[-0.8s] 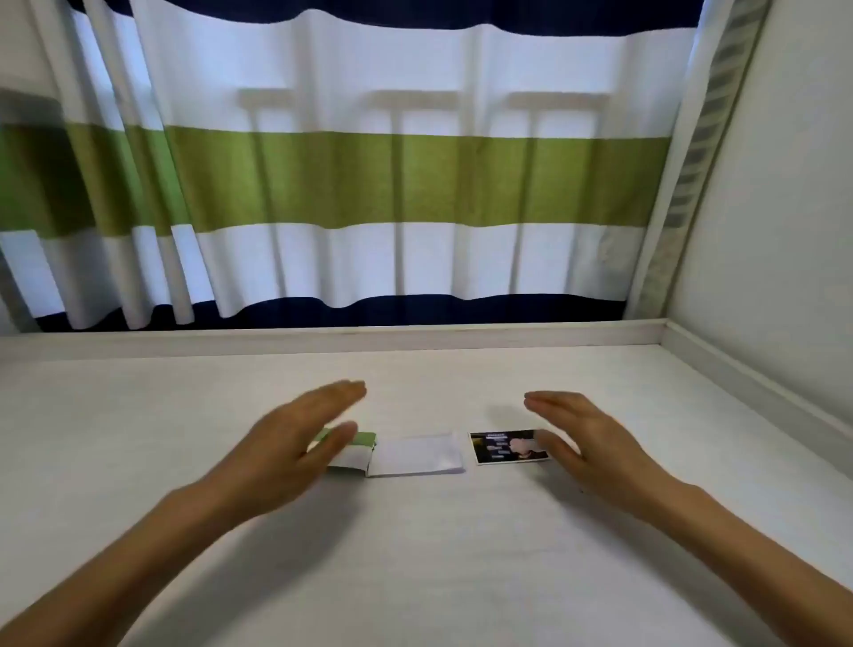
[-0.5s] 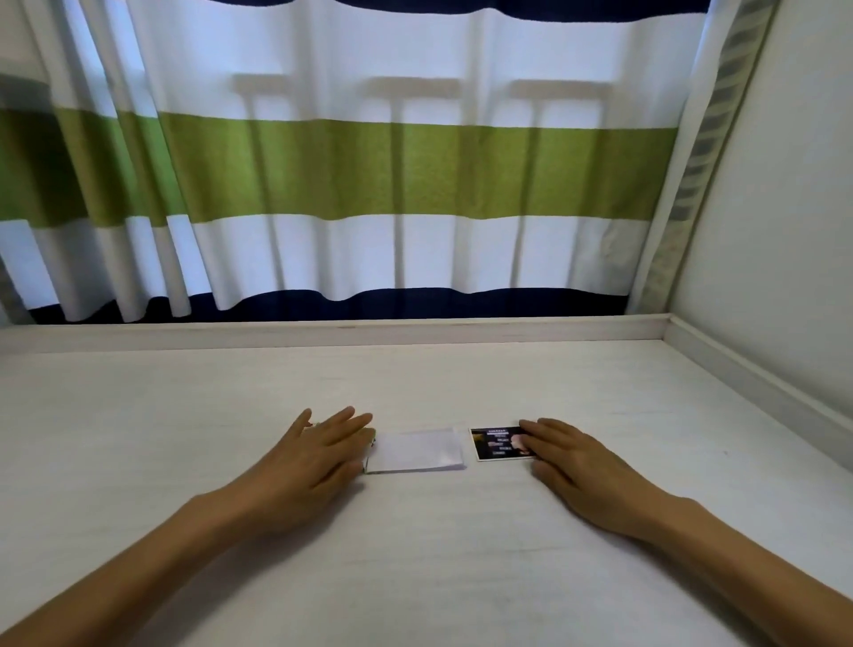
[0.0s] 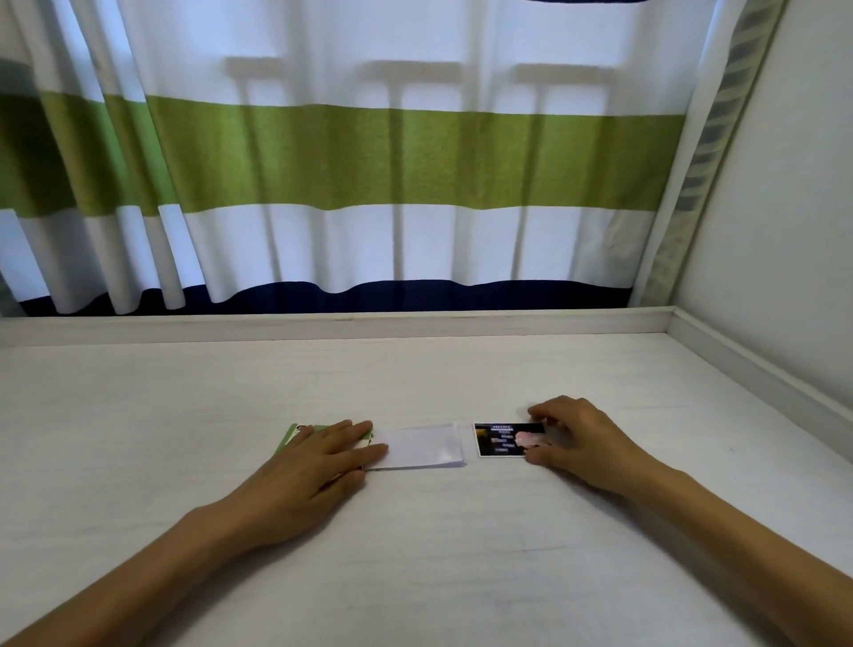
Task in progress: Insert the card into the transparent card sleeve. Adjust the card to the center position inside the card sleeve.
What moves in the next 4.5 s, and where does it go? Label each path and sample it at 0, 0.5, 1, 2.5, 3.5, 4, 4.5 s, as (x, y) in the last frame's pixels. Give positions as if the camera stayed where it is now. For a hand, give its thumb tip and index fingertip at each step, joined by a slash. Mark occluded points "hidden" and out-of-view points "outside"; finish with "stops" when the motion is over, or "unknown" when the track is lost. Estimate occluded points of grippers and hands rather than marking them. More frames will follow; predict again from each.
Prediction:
dark picture card with white border: (513, 439) (518, 434) (501, 418) (478, 443) (446, 441) (424, 442) (417, 444)
left hand: (364, 471)/(390, 442) (363, 471)/(389, 441) (364, 468)/(389, 441) (355, 466)/(371, 416) stops
right hand: (526, 452)/(527, 410) (522, 456)/(541, 427) (521, 408)/(521, 398) (514, 465)/(523, 433) (476, 456)/(478, 431) (461, 467)/(458, 435) (455, 472)/(458, 452)

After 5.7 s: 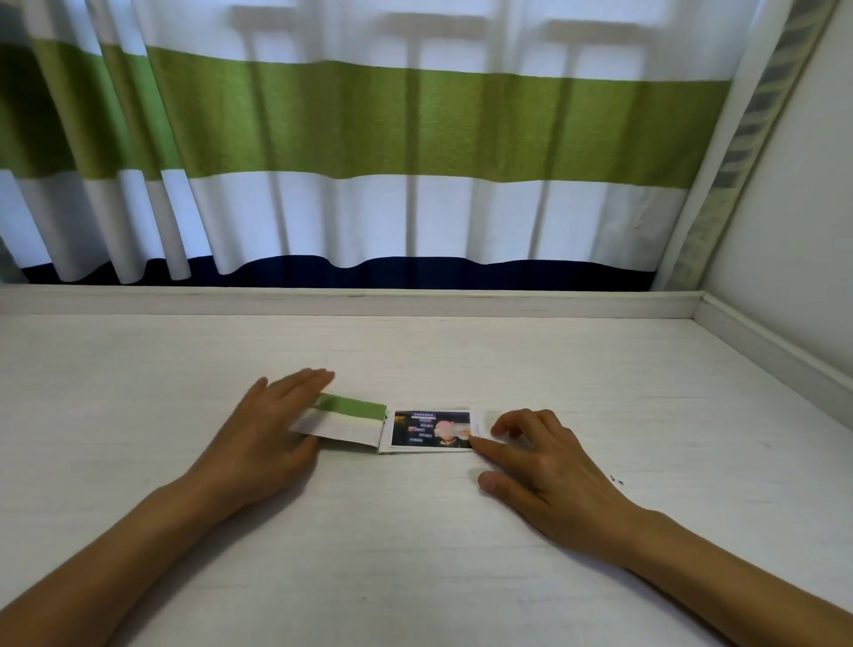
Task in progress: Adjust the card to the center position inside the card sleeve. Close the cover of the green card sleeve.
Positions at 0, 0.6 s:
green card sleeve with transparent pocket: (385, 426) (412, 412)
left hand: (319, 432)/(332, 365) (368, 434)/(400, 409)

